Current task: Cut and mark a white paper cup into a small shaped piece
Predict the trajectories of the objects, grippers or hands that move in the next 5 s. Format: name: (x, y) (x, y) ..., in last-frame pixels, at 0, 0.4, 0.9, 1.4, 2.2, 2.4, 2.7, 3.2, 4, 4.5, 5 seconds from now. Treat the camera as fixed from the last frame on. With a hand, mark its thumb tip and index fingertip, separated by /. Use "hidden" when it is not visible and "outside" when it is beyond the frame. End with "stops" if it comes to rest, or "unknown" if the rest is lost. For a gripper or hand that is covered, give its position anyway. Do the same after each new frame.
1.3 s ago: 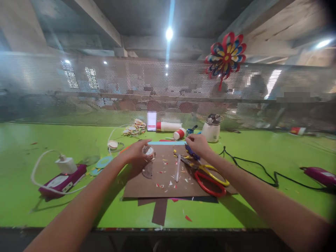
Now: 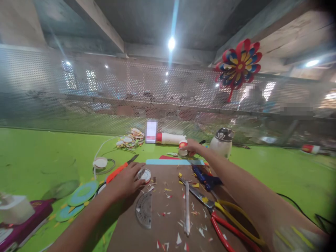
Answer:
red and white paper cup: hidden (180, 142) (170, 162) (162, 152) (162, 162) (159, 164) (155, 166) (149, 158) (146, 155) (156, 163) (159, 165)
scissors with red and yellow handles: (219, 215) (219, 215) (219, 215) (219, 215) (219, 215) (219, 215) (219, 215) (219, 215) (220, 220) (230, 205) (249, 211)
left hand: (144, 180)/(147, 167) (145, 163)/(146, 157) (166, 175)/(169, 165) (149, 158)/(159, 155) (152, 171)/(153, 163) (150, 171)/(149, 167) (151, 173)/(146, 170) (142, 164)/(143, 160) (140, 161)/(141, 160) (152, 172)/(148, 159) (151, 171)/(150, 166)

